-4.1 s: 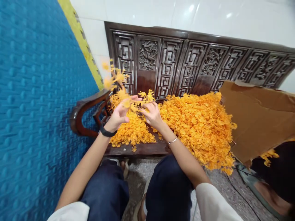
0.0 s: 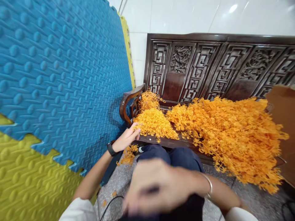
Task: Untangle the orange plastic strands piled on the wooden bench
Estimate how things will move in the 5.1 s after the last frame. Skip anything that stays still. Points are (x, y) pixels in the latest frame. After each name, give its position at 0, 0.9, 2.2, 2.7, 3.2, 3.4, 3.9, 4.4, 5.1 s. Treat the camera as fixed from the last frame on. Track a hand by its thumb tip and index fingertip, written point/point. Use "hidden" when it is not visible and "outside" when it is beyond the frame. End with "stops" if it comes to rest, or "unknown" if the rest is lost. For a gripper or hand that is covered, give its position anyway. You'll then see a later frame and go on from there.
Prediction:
orange plastic sprig: (129, 152) (142, 134) (154, 136) (157, 139) (156, 145) (157, 136) (142, 137) (150, 135) (147, 132)
left hand: (141, 129)/(142, 135) (157, 111)/(156, 114) (165, 114)/(164, 118) (167, 121)/(166, 122) (170, 121)/(171, 122) (163, 115)/(163, 118) (151, 119)/(148, 121) (155, 120)/(152, 121) (150, 113)/(148, 115)

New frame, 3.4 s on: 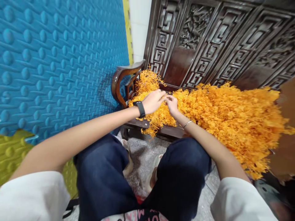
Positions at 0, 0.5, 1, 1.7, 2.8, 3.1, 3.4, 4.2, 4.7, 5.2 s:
orange plastic sprig: (154, 122) (138, 122) (146, 120) (144, 116) (142, 118) (142, 117) (142, 120) (136, 115) (127, 117) (127, 117)
left hand: (165, 98)/(164, 102) (149, 103)/(146, 105) (154, 104)/(150, 105) (149, 95)/(146, 97) (151, 91)/(149, 96) (151, 91)/(149, 96) (149, 96)/(148, 102) (146, 98)/(146, 94) (145, 104)/(143, 97) (143, 103)/(141, 107)
right hand: (164, 98)/(165, 99) (155, 93)/(156, 92) (159, 94)/(158, 94) (147, 96)/(150, 96) (155, 92)/(156, 88) (155, 90)/(155, 88) (173, 87)/(174, 87) (157, 98)/(157, 96) (140, 98)/(140, 96) (142, 103)/(142, 100)

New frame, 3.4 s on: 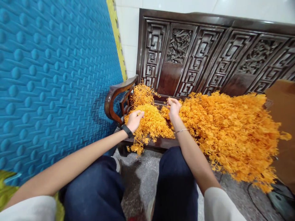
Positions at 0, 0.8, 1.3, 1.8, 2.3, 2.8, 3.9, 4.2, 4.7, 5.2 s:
orange plastic sprig: (138, 139) (132, 135) (122, 138) (123, 138) (127, 140) (123, 142) (128, 135) (132, 137) (121, 137) (119, 143)
left hand: (144, 113)/(143, 119) (141, 116)/(140, 112) (140, 122)/(138, 114) (139, 121)/(137, 124) (136, 122)/(134, 125) (136, 125)/(136, 123) (124, 104)/(135, 110) (127, 107)/(132, 105) (135, 119)/(134, 118) (134, 119)/(131, 126)
right hand: (167, 100)/(168, 100) (153, 113)/(152, 110) (134, 118)/(134, 115) (137, 121)/(137, 117) (150, 106)/(150, 106) (154, 111)/(152, 106) (127, 124)/(129, 119) (130, 121)/(128, 119) (131, 112)/(132, 114) (132, 114)/(136, 116)

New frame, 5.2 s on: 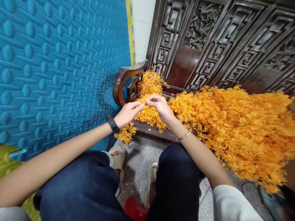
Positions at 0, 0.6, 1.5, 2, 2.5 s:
orange plastic sprig: (128, 129) (137, 124) (145, 128) (136, 127) (139, 125)
left hand: (145, 106)/(142, 113) (148, 103)/(146, 107) (153, 106)/(150, 111) (145, 104)/(147, 107) (144, 100)/(145, 100)
right hand: (144, 100)/(147, 103) (153, 96)/(155, 98) (172, 91)/(173, 93) (163, 101)/(163, 100) (159, 99)/(159, 101)

